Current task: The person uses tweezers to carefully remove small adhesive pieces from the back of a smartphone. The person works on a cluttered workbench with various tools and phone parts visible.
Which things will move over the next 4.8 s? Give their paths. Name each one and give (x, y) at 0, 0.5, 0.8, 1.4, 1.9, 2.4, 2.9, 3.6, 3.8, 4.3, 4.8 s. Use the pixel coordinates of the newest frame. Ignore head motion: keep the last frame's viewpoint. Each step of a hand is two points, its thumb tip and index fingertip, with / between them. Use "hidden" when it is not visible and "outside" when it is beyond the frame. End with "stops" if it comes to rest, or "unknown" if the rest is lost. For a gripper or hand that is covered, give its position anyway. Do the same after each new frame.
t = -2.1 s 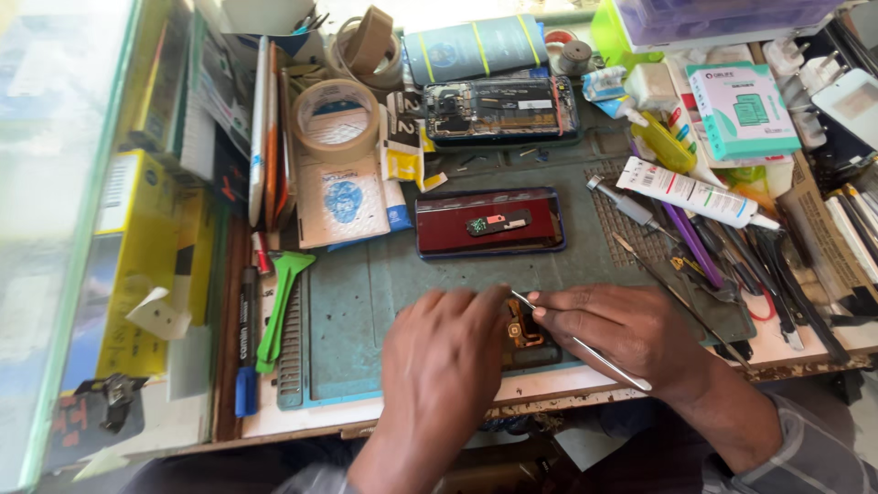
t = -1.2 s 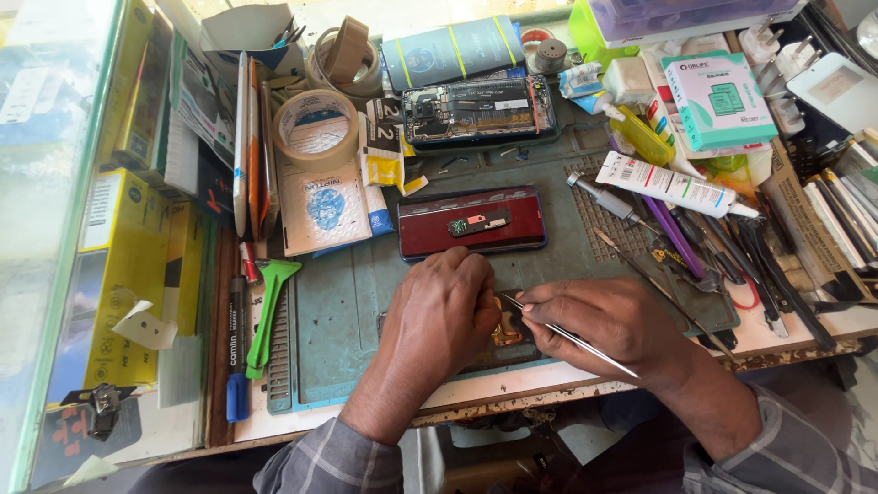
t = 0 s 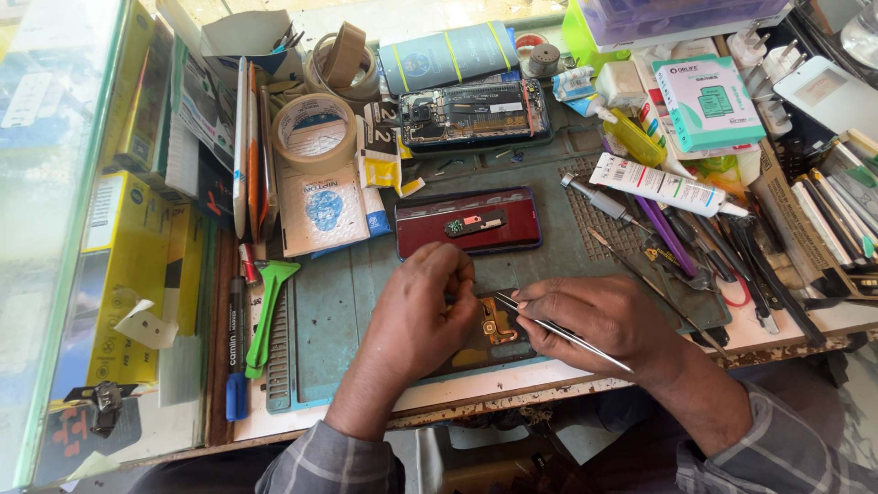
metal tweezers: (564, 332) (558, 327) (550, 327) (561, 324) (563, 328) (560, 326) (570, 299) (595, 263) (595, 275) (496, 295) (491, 296)
dark phone screen panel with orange flex cable: (475, 338) (475, 338) (475, 338) (475, 338) (475, 338) (475, 338) (475, 338) (434, 349) (432, 348) (424, 353) (416, 342)
left hand: (464, 289)/(460, 280) (413, 288)/(390, 302) (455, 303)/(453, 298) (478, 297)/(472, 289) (472, 294)/(467, 284) (420, 296)/(419, 289) (388, 335)/(351, 350) (434, 353)/(418, 313) (404, 345)/(383, 307) (404, 359)/(375, 323) (405, 362)/(376, 322)
right hand: (523, 325)/(531, 315) (522, 328)/(519, 310) (521, 330)/(513, 313) (525, 324)/(520, 306) (523, 328)/(522, 309) (526, 329)/(522, 309) (529, 307)/(527, 286) (552, 268)/(545, 255) (551, 277)/(546, 261) (473, 317)/(455, 290) (470, 312)/(459, 296)

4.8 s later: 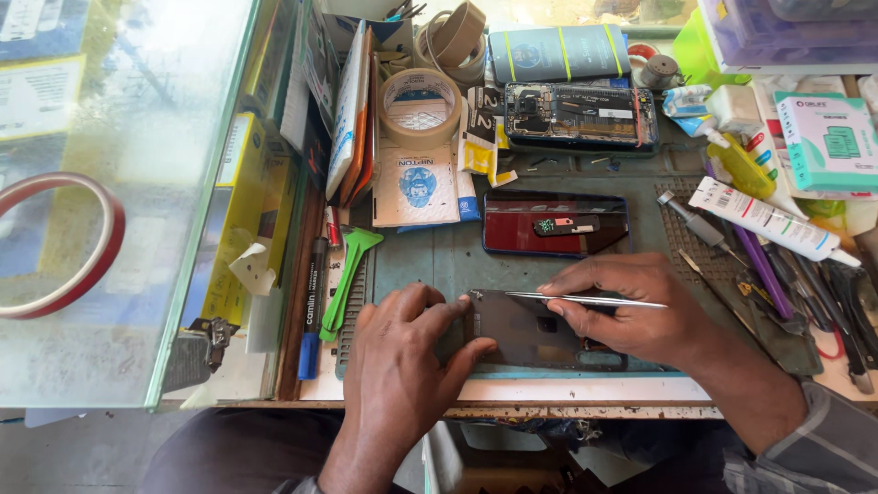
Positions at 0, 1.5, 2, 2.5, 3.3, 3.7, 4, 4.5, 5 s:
metal tweezers: (587, 299) (557, 335) (556, 320) (563, 324) (606, 340) (718, 374) (718, 380) (650, 380) (638, 396)
dark phone screen panel with orange flex cable: (543, 331) (531, 330) (532, 339) (532, 339) (532, 339) (553, 334) (554, 331) (513, 309) (512, 303)
left hand: (489, 348)/(463, 302) (496, 349)/(459, 319) (473, 317)/(462, 289) (473, 285)/(462, 279) (427, 317)/(422, 311) (503, 362)/(493, 313) (496, 357)/(491, 309) (434, 316)/(467, 287) (494, 342)/(485, 329)
right hand: (560, 310)/(553, 293) (534, 337)/(531, 319) (534, 325)/(530, 305) (538, 328)/(533, 308) (572, 342)/(564, 315) (683, 382)/(677, 361) (680, 389)/(674, 368) (619, 391)/(617, 369) (599, 394)/(601, 378)

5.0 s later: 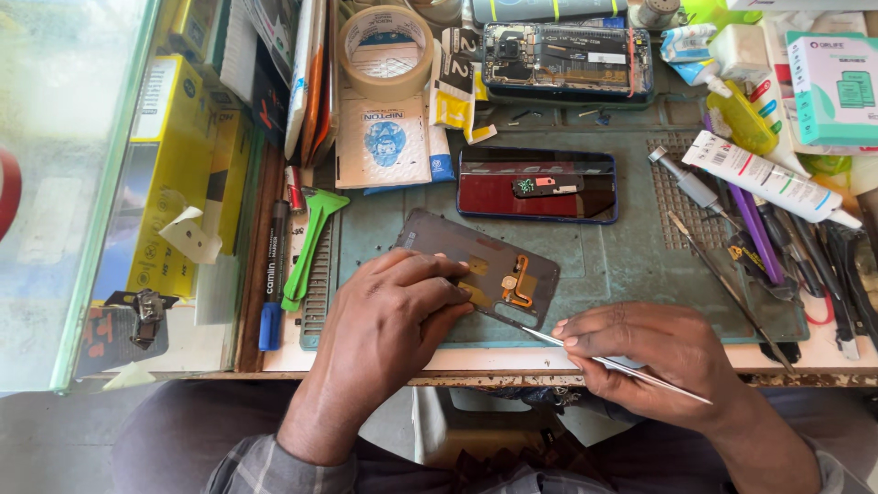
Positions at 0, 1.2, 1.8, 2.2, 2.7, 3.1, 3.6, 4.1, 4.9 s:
metal tweezers: (616, 365) (615, 363) (606, 367) (606, 365) (596, 370) (601, 372) (606, 370) (599, 377) (611, 371)
dark phone screen panel with orange flex cable: (477, 269) (474, 276) (474, 279) (470, 280) stops
left hand: (464, 311)/(455, 297) (513, 333)/(495, 324) (480, 314)/(482, 303) (478, 316)/(483, 307) (480, 317)/(488, 310) (507, 340)/(499, 325) (496, 321)/(493, 314) (503, 341)/(502, 330) (493, 311)/(489, 302)
right hand: (576, 362)/(578, 346) (580, 365)/(574, 343) (568, 362)/(567, 346) (575, 365)/(568, 349) (556, 362)/(558, 350) (565, 367)/(559, 348) (572, 368)/(569, 349) (558, 368)/(557, 352) (576, 368)/(574, 349)

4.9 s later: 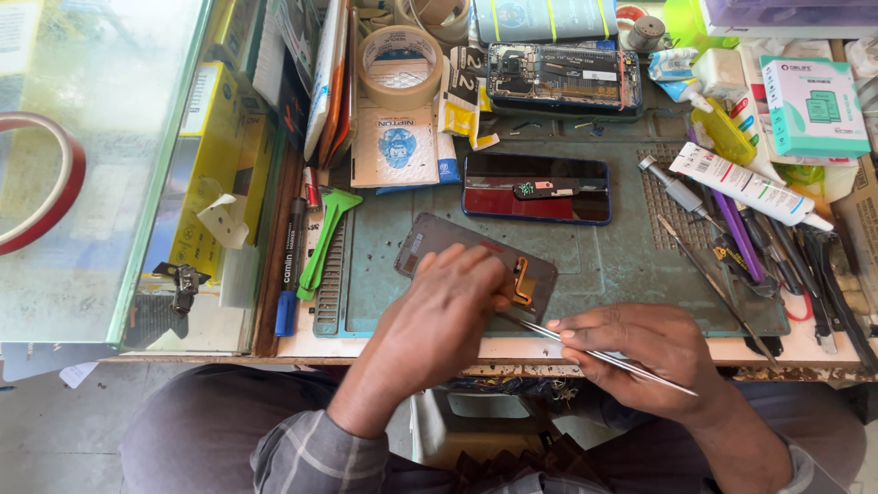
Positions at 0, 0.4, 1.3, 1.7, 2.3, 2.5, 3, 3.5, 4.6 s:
metal tweezers: (606, 358) (600, 358) (604, 353) (593, 354) (605, 355) (592, 354) (597, 354) (591, 352) (579, 355)
left hand: (496, 300)/(493, 292) (476, 258)/(456, 270) (480, 275)/(471, 272) (481, 276)/(471, 275) (483, 279)/(476, 277) (485, 280)/(477, 279) (474, 294)/(477, 290) (499, 331)/(496, 308) (452, 286)/(443, 258)
right hand: (573, 357)/(571, 338) (565, 354)/(561, 340) (565, 352)/(565, 338) (560, 352)/(562, 338) (564, 352)/(564, 339) (555, 353)/(557, 340) (560, 352)/(558, 336) (559, 354)/(557, 334) (541, 351)/(539, 332)

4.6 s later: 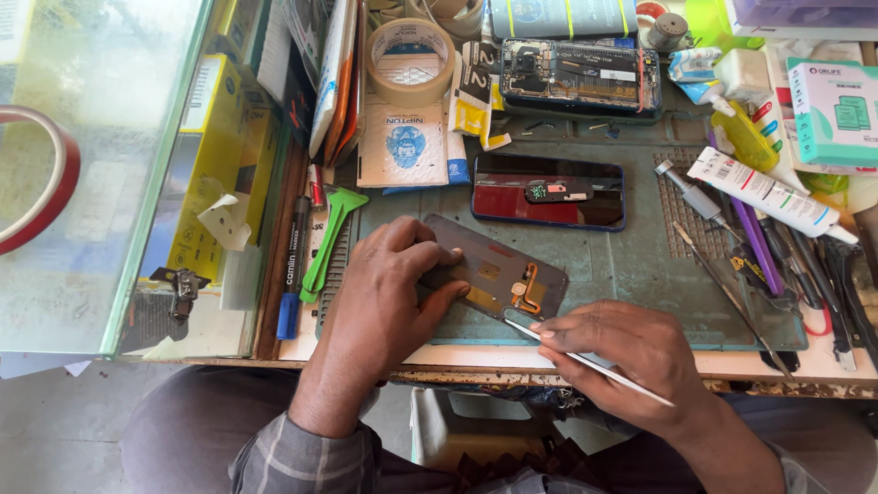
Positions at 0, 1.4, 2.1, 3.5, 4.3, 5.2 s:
metal tweezers: (589, 362) (585, 359) (580, 360) (577, 360) (570, 363) (560, 360)
left hand: (461, 288)/(452, 260) (461, 287)/(450, 259) (482, 317)/(471, 306) (433, 271)/(422, 242) (483, 327)/(481, 311) (436, 263)/(413, 271)
right hand: (549, 356)/(548, 338) (546, 356)/(548, 338) (541, 355)/(540, 338) (540, 354)/(536, 336) (531, 355)/(527, 331) (532, 356)/(517, 332)

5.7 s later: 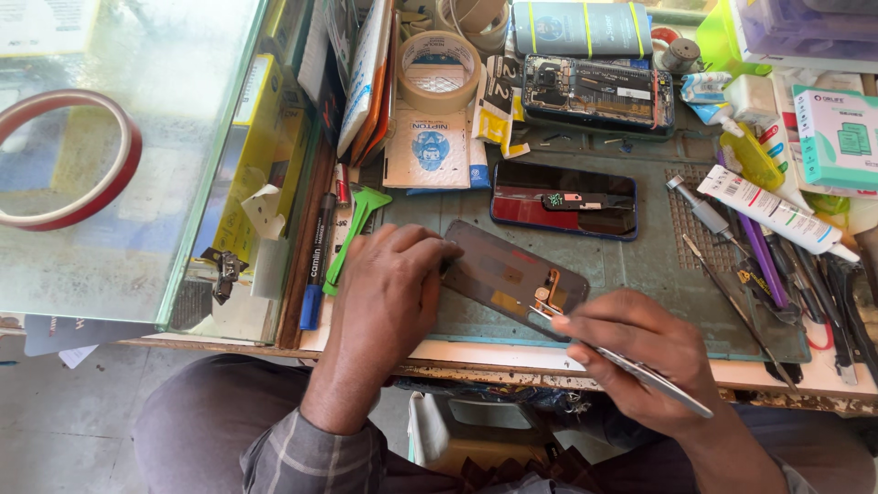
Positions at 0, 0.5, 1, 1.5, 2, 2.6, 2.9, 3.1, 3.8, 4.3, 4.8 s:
metal tweezers: (621, 361) (615, 354) (618, 361) (600, 362) (605, 361) (610, 364) (603, 363) (597, 364) (592, 363) (594, 363) (585, 359)
left hand: (436, 265)/(451, 253) (458, 271)/(454, 247) (480, 296)/(475, 254) (483, 296)/(474, 258) (507, 311)/(512, 295) (509, 307)/(497, 302) (470, 273)/(467, 268) (472, 276)/(467, 263) (509, 319)/(507, 300) (485, 286)/(483, 282) (460, 272)/(458, 259)
right hand: (572, 347)/(564, 318) (576, 352)/(575, 327) (573, 355)/(575, 338) (560, 353)/(560, 337) (563, 353)/(564, 340) (566, 356)/(572, 341) (561, 352)/(563, 337) (556, 351)/(558, 339) (554, 350)/(554, 335) (554, 351)/(559, 336) (545, 347)/(543, 332)

